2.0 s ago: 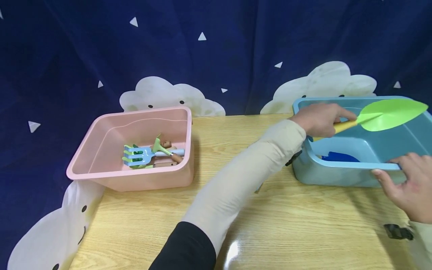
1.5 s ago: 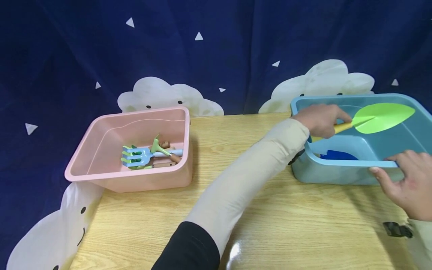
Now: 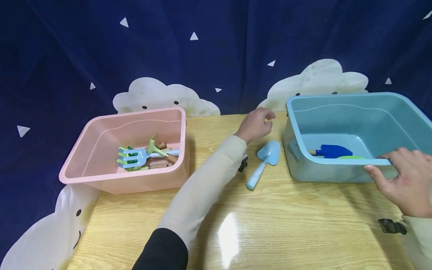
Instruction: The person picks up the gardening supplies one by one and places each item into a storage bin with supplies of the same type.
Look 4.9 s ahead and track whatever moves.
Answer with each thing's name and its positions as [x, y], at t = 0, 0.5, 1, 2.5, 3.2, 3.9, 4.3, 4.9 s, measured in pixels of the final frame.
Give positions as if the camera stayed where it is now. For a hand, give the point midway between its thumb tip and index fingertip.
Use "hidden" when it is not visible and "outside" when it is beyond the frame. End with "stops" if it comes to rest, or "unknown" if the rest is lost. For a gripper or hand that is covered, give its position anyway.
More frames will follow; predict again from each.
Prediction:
light blue trowel: [265, 161] [265, 161] [265, 161] [265, 161] [265, 162] [265, 163] [261, 157] [255, 146]
left hand: [275, 120] [267, 143] [264, 161] [261, 167] [263, 167] [264, 173] [261, 167] [255, 156]

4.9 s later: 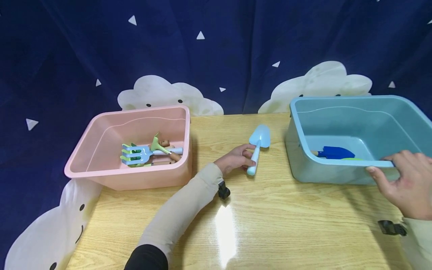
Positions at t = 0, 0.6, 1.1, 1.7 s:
light blue trowel: [259, 146] [259, 129] [259, 112] [271, 90]
left hand: [258, 156] [259, 141] [261, 125] [272, 105]

